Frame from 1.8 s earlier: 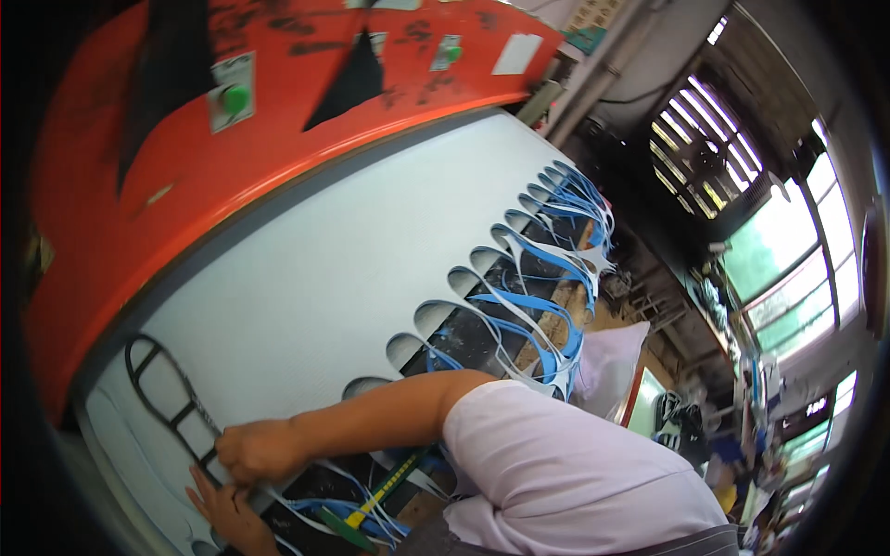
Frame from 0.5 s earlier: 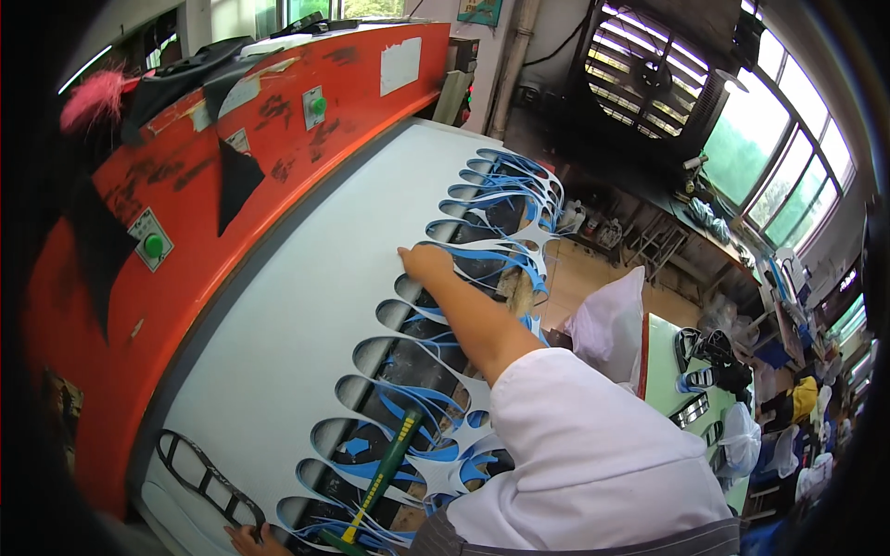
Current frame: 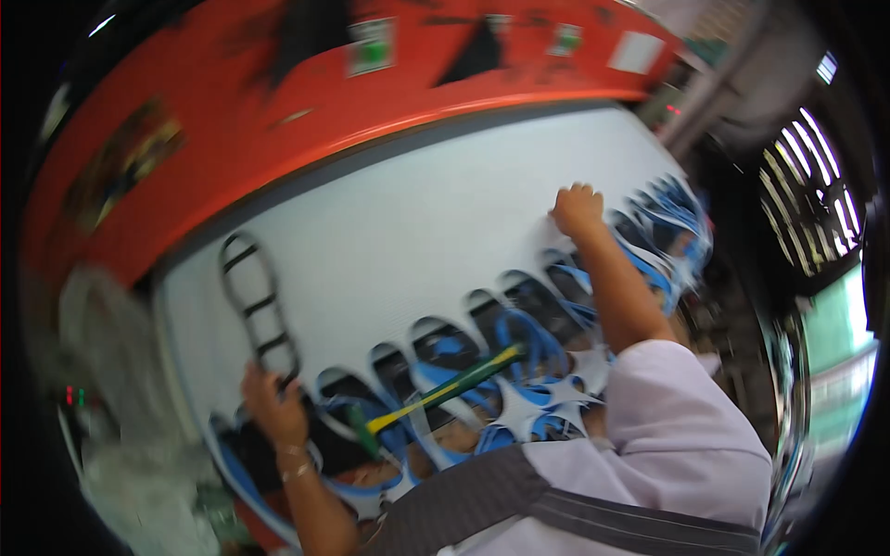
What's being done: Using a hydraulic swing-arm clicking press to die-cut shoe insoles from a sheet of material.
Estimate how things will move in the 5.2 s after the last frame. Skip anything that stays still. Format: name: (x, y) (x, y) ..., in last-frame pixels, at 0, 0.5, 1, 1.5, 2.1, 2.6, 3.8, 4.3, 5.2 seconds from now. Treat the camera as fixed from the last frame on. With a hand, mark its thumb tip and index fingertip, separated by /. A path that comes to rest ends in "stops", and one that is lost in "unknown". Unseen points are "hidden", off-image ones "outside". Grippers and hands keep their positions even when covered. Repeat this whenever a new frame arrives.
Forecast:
metal insole-shaped cutting die: (260, 309) (252, 340) (234, 254) (301, 324) (301, 323) (316, 366) hidden (312, 347) (315, 323)
white and blue material sheet: (424, 243) (352, 318) (352, 318) (352, 318) (394, 304) (485, 304) (490, 328) (431, 312) (438, 274)
left hand: (291, 382)/(274, 376) (297, 397)/(280, 396) (306, 366)/(281, 358) (295, 366)/(292, 339) (303, 369)/(300, 342) (381, 314)/(373, 296) (510, 432)/(499, 438) (372, 394)/(365, 382) (359, 375)/(338, 377)
right hand: (546, 208)/(556, 202) (278, 338)/(250, 337) (234, 251)/(236, 245) (305, 324)/(321, 271) (355, 385)/(347, 339) (618, 166)/(603, 143) (505, 478)/(497, 470) (390, 384)/(374, 372) (333, 307)/(274, 309)

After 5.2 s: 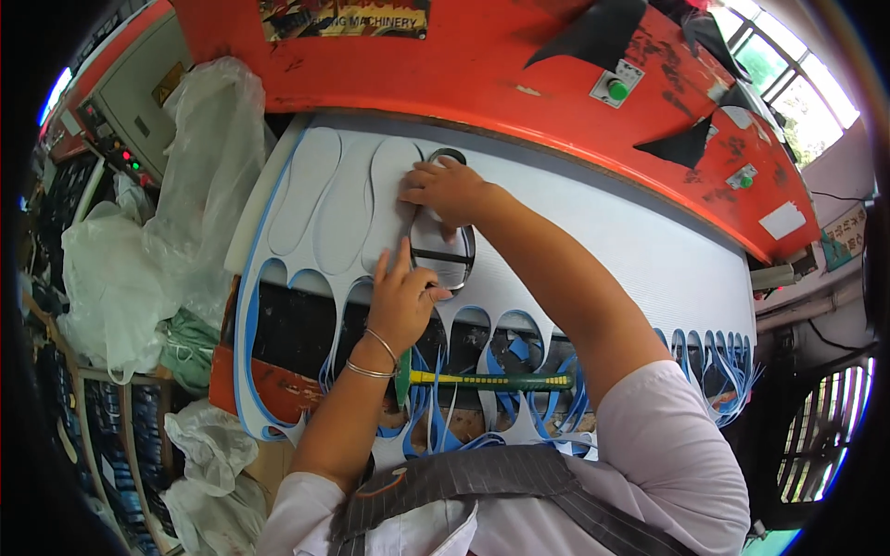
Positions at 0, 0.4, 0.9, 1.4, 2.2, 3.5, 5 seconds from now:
metal insole-shaped cutting die: (444, 229) (472, 214) (503, 234) (495, 224) hidden (465, 241) (486, 204)
white and blue material sheet: (508, 278) (508, 278) (508, 278) (508, 278) (508, 278) (579, 287) (536, 251)
small black fabric scrap: (681, 146) (681, 146) (681, 146) (681, 146) (681, 146) (732, 210) hidden
left hand: (448, 294)/(428, 284) (467, 290)/(429, 240) (458, 198)/(465, 176) (455, 187)/(464, 167) (533, 243)/(526, 235) (499, 414)/(472, 424) (498, 276)/(478, 263)
right hand: (458, 231)/(408, 195) (476, 172)/(467, 167) (523, 221)/(527, 216) (479, 307)/(506, 255) (744, 261)/(749, 237) (758, 190)/(752, 177) (483, 207)/(460, 196)

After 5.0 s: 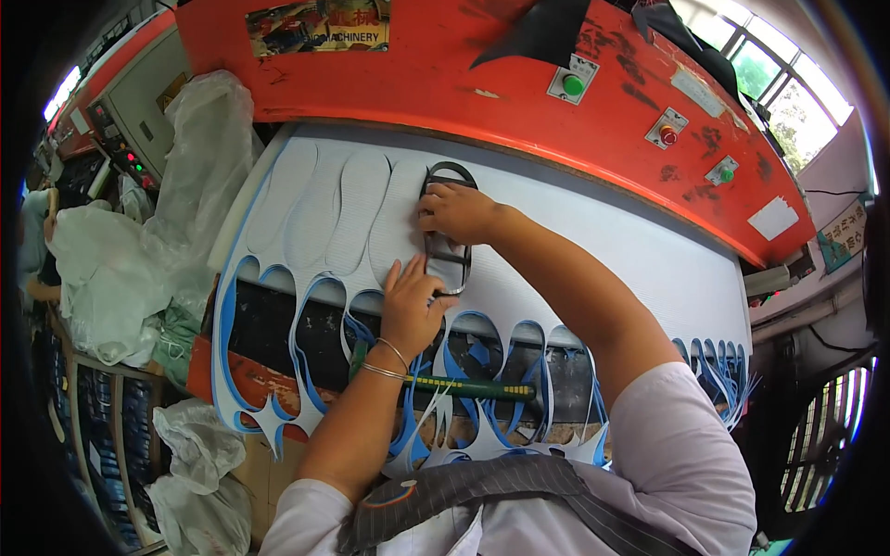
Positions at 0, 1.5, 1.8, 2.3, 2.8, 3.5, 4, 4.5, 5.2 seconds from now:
metal insole-shaped cutting die: (448, 234) (489, 240) (488, 255) hidden hidden (524, 248) (547, 239) (568, 162) (539, 238)
white and blue material sheet: (494, 278) (526, 257) (527, 281) (527, 281) (515, 369) (473, 281) (501, 270) stops
left hand: (457, 302)/(439, 290) (445, 261)/(455, 247) (429, 246)/(436, 224) (634, 202)/(604, 210) (471, 398)/(445, 401) (546, 318)/(534, 299) (589, 294)/(574, 286) (508, 309)/(484, 270) (484, 216)/(484, 192)
right hand: (449, 234)/(426, 225) (481, 315)/(503, 278) (502, 321)/(537, 238) (786, 245)/(790, 252) (535, 438)/(545, 401) (564, 289)/(554, 258) (531, 239)/(500, 221) (564, 143)/(566, 145) (535, 336)/(547, 269)

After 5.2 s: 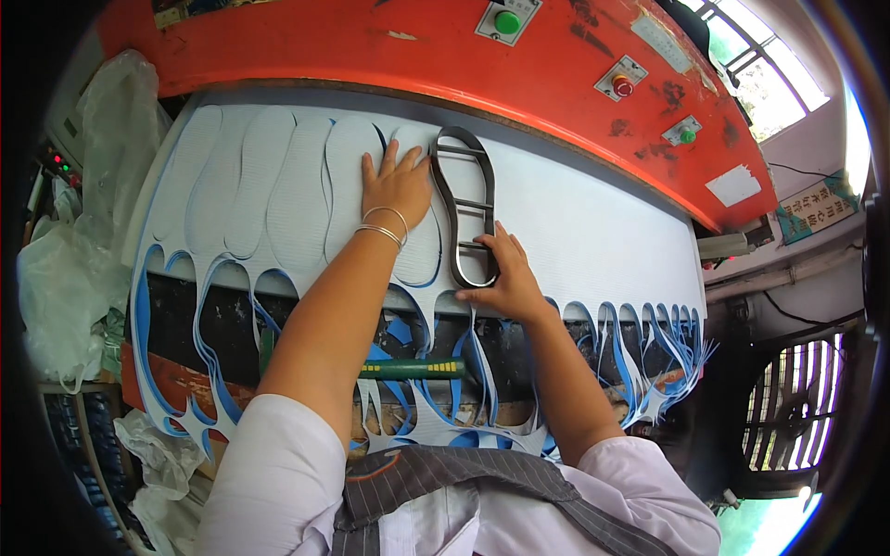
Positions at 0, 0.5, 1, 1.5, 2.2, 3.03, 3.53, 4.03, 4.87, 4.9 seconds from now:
metal insole-shaped cutting die: (466, 208) (459, 214) (455, 244) hidden hidden (521, 325) (507, 370) (576, 328) (528, 392) (527, 390)
white and blue material sheet: (431, 243) (430, 237) (486, 274) (486, 274) (459, 307) (360, 345) (372, 368) stops
left hand: (421, 183)/(425, 160) (411, 185)/(415, 161) (447, 163)/(434, 171) (506, 316)/(475, 325) (544, 404)/(527, 399) (549, 390)/(540, 384) (523, 438)/(507, 426) (494, 446)/(462, 431) (465, 422)/(472, 389) (465, 422)/(472, 389)
right hand: (461, 306)/(480, 241) (441, 300)/(465, 246) (715, 195)/(729, 196) (633, 309)/(653, 274) (584, 430)/(571, 411) (557, 372)/(561, 364) (525, 361)/(490, 344) (531, 316)/(525, 309) (511, 461)/(532, 405) (507, 458)/(529, 405)

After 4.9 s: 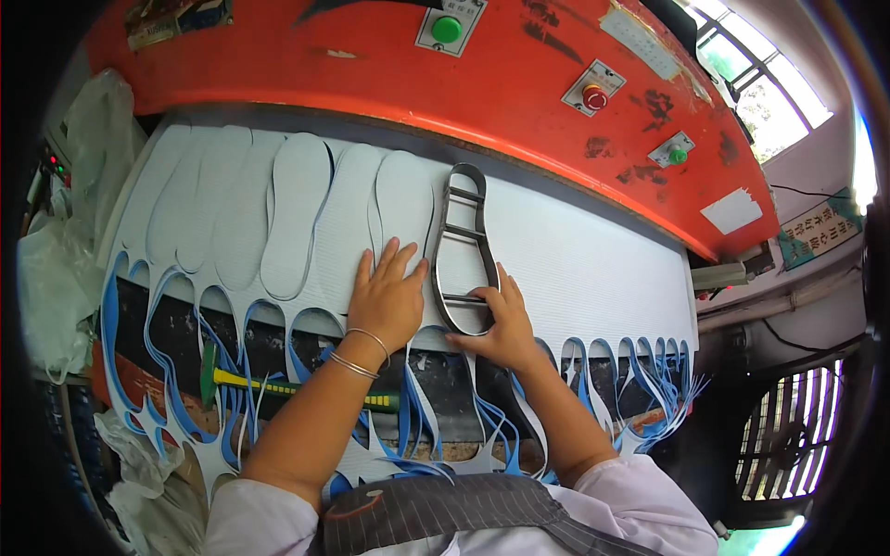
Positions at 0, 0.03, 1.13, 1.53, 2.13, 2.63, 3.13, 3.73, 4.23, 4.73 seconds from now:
metal insole-shaped cutting die: (463, 250) (463, 250) hidden hidden (460, 239) (437, 226) (523, 207) (496, 231) stops
white and blue material sheet: (410, 236) (410, 236) (410, 236) (464, 343) (428, 283) (447, 252) stops
left hand: (415, 290)/(423, 263) (415, 290)/(423, 263) (480, 177)/(444, 204) (422, 423)/(398, 423) (426, 393)/(397, 390) (443, 295)/(429, 293) (451, 301)/(432, 256) (453, 206)/(458, 183) (453, 195)/(461, 176) (456, 190)/(462, 170)
right hand: (456, 343)/(476, 288) (452, 340)/(474, 289) (718, 233)/(742, 224) (507, 452)/(527, 398) (516, 446)/(513, 404) (444, 237)/(397, 199) (536, 167)/(533, 161) (513, 213)/(526, 206) (475, 312)/(496, 262) (474, 302)/(496, 260)

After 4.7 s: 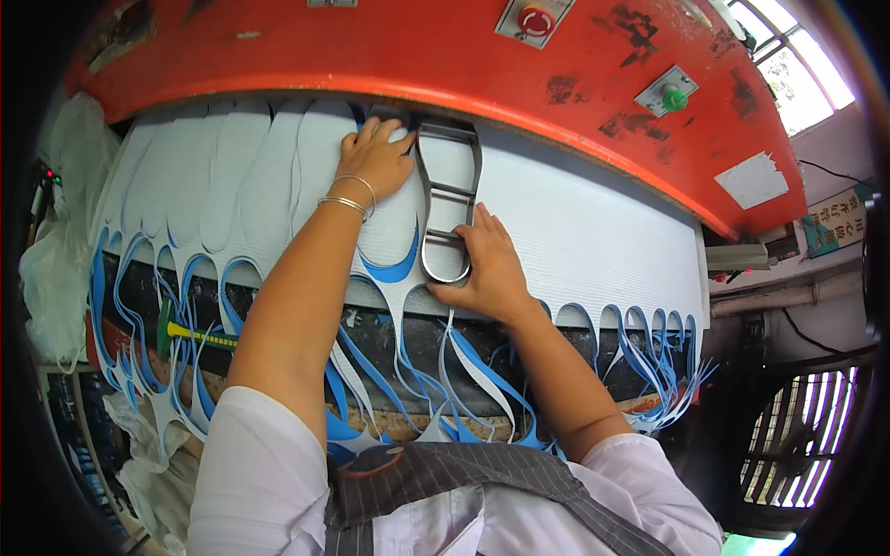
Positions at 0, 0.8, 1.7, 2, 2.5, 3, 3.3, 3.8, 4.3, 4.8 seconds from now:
metal insole-shaped cutting die: (446, 199) hidden (451, 261) (441, 283) (442, 317) (434, 316) (465, 238) (493, 258) (474, 255) (466, 275)
white and blue material sheet: (403, 229) (377, 298) (417, 316) (375, 288) (322, 295) (322, 295) (322, 295) (322, 295) (419, 264) (402, 283)
left hand: (403, 157)/(410, 135) (282, 116)/(255, 160) (394, 446)/(361, 446) (457, 389)/(435, 362) (452, 405)/(434, 390) (456, 412)/(437, 390) (435, 349)/(403, 321) (447, 233)/(450, 204) (429, 287)/(436, 258) (422, 292)/(428, 261)
right hand: (438, 283)/(458, 231) (725, 189)/(767, 186) (510, 499)/(505, 454) (462, 373)/(458, 356) (474, 388)/(471, 386) (434, 316)/(419, 315) (457, 253)/(451, 249) (506, 231)/(509, 227) (462, 337)/(489, 291) (454, 339)/(484, 294)

